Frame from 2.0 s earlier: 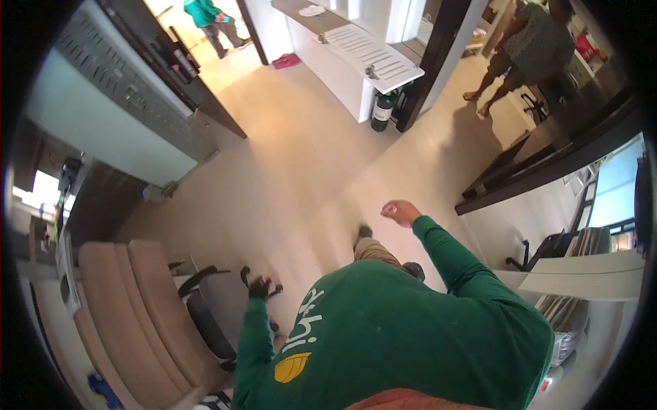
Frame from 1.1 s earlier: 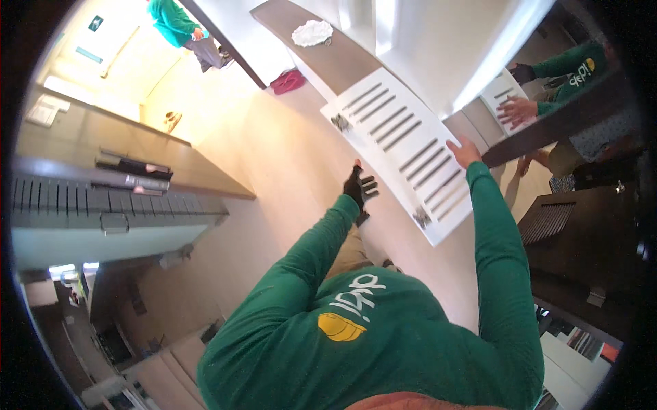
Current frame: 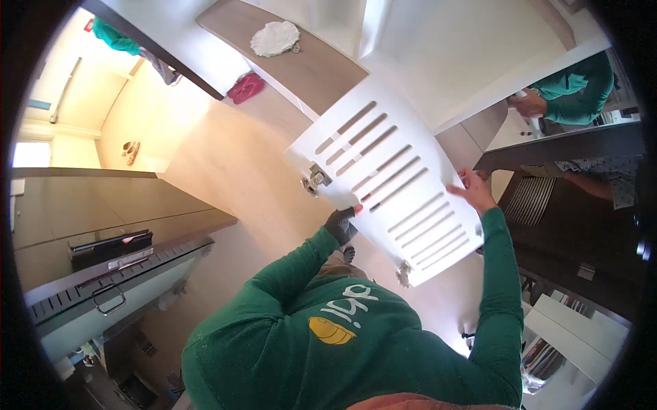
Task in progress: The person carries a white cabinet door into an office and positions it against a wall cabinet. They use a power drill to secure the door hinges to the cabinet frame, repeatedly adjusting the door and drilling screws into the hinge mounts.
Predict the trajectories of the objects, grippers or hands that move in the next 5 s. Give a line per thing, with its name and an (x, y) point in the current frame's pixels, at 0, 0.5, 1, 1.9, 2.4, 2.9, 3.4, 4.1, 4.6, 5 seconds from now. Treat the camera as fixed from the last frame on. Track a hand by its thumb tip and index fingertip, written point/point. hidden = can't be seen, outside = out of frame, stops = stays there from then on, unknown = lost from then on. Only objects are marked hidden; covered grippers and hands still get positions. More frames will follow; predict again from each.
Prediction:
white slotted cabinet door: (390, 182) (394, 237) (351, 254) (333, 285) (328, 305) (355, 347) (387, 394) outside outside outside
left hand: (358, 207)/(359, 204) (355, 252)/(352, 252) (277, 48)/(271, 37) (299, 58)/(297, 60) (330, 121)/(322, 123) (381, 220)/(379, 217) (493, 339)/(494, 338) (491, 385)/(494, 382) outside outside
right hand: (448, 188)/(453, 175) (432, 294)/(436, 277) (370, 316)/(380, 300) (312, 331)/(323, 329) (300, 326)/(307, 328) (329, 359)/(333, 359) (370, 397)/(367, 398) outside outside outside

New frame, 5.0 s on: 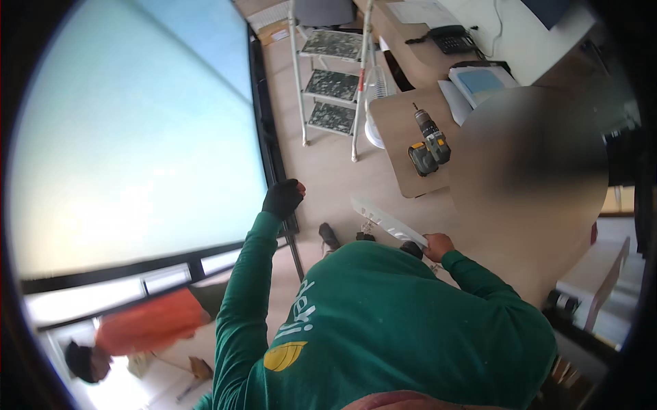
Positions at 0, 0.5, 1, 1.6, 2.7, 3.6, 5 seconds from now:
white slotted cabinet door: (393, 225) (382, 187) (358, 144) (357, 71) (391, 14) outside outside
left hand: (302, 193)/(300, 191) (317, 109)/(314, 107) (264, 108)/(264, 109) outside outside (317, 5)/(317, 6) unknown
right hand: (424, 249)/(423, 242) (391, 225)/(398, 218) (366, 178)/(374, 172) (356, 95)/(370, 89) (373, 20)/(389, 25) outside outside

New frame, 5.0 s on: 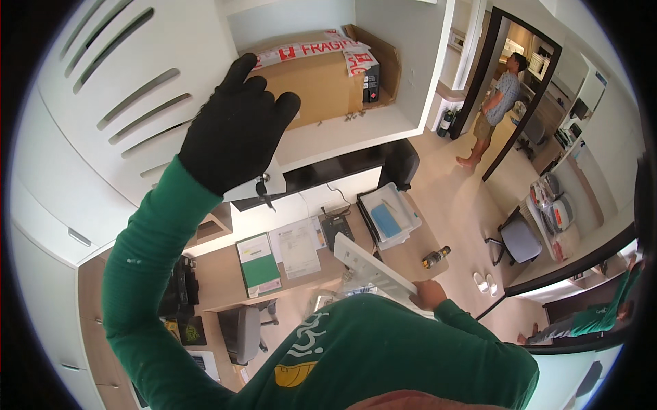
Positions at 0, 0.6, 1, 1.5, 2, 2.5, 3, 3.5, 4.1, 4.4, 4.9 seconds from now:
white slotted cabinet door: (376, 273) (369, 269) (362, 270) (365, 273) (381, 276) (466, 245) (548, 206) (535, 166) (516, 133) (512, 119) (503, 107)
white slotted cabinet door with keys: (139, 102) (96, 225) (88, 250) (105, 241) stops
left hand: (269, 118)/(278, 105) (154, 324)/(150, 308) (105, 336)/(105, 330) (88, 334)/(85, 329) (237, 147)/(233, 144) (244, 143)/(238, 132) (247, 141)/(229, 131) (423, 98)/(404, 67) (464, 26)/(445, 11) (454, 16)/outside (401, 59)/(397, 58)
right hand: (412, 298)/(412, 289) (410, 297)/(409, 286) (408, 298)/(407, 287) (408, 303)/(408, 291) (414, 303)/(415, 292) (489, 300)/(492, 295) (546, 285)/(550, 277) (576, 212)/(579, 201) (591, 142)/(589, 131) (587, 122)/(585, 112) (578, 106)/(578, 99)

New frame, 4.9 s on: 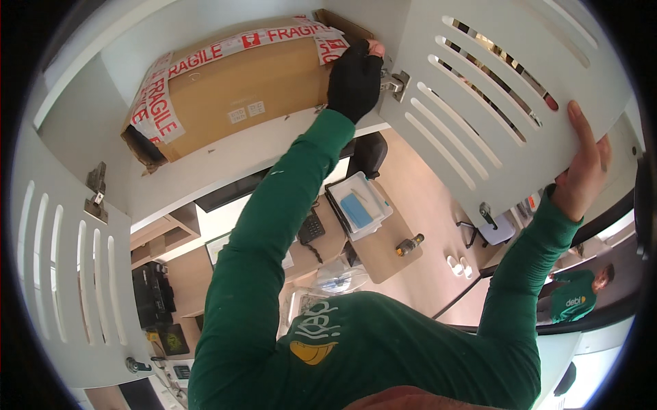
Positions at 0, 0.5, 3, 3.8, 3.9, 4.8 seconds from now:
white slotted cabinet door: (495, 102) (494, 100) (470, 88) (516, 53) (520, 57) (539, 52)
left hand: (383, 46)/(377, 45) (376, 36)/(365, 38) (377, 133)/(373, 71) (382, 140)/(373, 77) (381, 142)/(375, 81) (375, 143)/(370, 87)
right hand: (575, 109)/(574, 101) (576, 107)/(576, 98) (597, 138)/(600, 131) (577, 148)/(583, 141) (577, 148)/(586, 143) (561, 127)/(566, 124)

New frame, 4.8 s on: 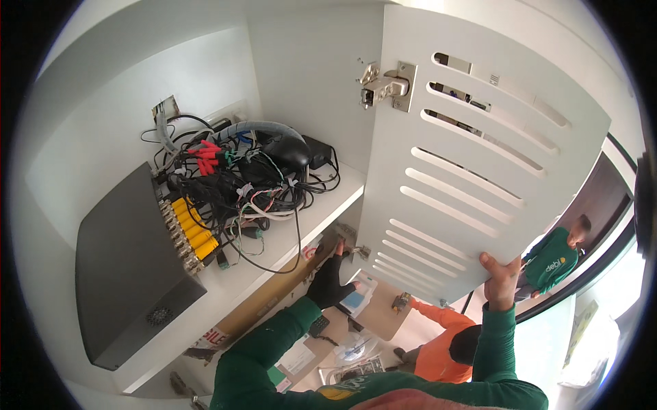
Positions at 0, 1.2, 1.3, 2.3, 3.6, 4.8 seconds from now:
white slotted cabinet door: (467, 169) (472, 169) (470, 165) (480, 166) stops
left hand: (358, 284)/(338, 242) (361, 279)/(346, 257) (380, 256)/(361, 230) (321, 53)/(332, 65) (326, 52)/(338, 70) (330, 50)/(337, 72)
right hand: (484, 257)/(492, 234) (486, 253)/(489, 242) (485, 253)/(488, 243) (485, 261)/(491, 250) (492, 275)/(499, 259) (492, 272)/(500, 254)

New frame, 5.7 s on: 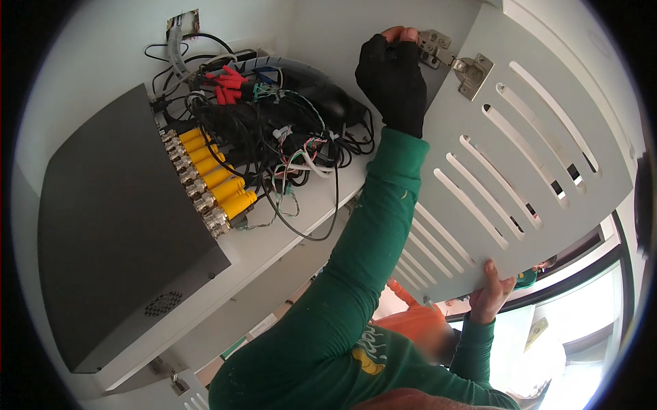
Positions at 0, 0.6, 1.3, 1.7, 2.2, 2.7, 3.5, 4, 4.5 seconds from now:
white slotted cabinet door: (508, 169) (511, 172) (509, 168) (507, 178) (501, 190) (495, 201) (482, 188) (466, 232) (453, 246)
left hand: (411, 34)/(403, 35) (425, 39)/(409, 38) (421, 36)/(408, 38) (420, 38)/(406, 32) (417, 37)/(413, 37) (419, 36)/(415, 38) (422, 31)/(390, 6) (362, 265)/(359, 261) (299, 246)/(295, 241)

